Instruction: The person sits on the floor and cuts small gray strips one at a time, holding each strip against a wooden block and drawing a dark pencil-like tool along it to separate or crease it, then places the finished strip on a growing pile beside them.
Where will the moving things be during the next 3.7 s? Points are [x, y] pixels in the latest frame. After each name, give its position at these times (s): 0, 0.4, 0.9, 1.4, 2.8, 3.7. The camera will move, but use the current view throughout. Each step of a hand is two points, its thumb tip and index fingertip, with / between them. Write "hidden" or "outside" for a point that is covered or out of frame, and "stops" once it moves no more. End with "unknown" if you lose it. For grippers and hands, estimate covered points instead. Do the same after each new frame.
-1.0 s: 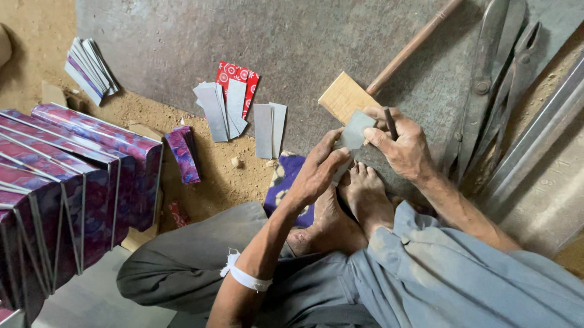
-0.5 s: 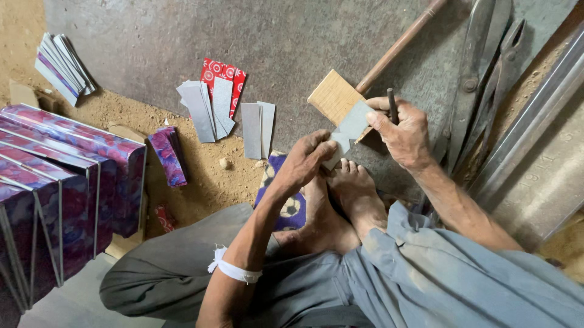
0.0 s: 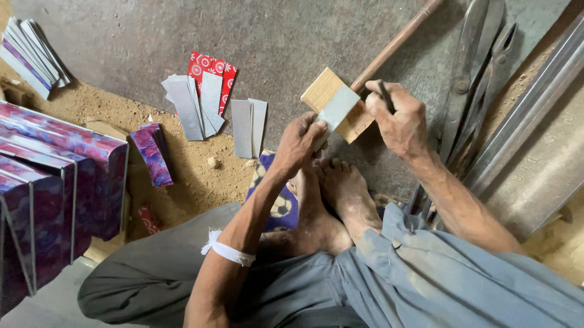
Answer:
small gray metal strip: [335, 111] [335, 105] [339, 102] [340, 102] [335, 108] [208, 92]
dark pencil-like scribing tool: [386, 98] [386, 130] [376, 129] [380, 128] [353, 93] [375, 109]
left hand: [322, 123]/[324, 132] [323, 119]/[321, 125] [325, 116]/[325, 116] [324, 116]/[325, 121] [329, 111]/[330, 110] [215, 102]/[194, 101]
right hand: [372, 99]/[371, 87] [370, 130]/[369, 126] [352, 122]/[348, 115] [357, 123]/[354, 116] [338, 108]/[336, 102] [356, 97]/[352, 110]

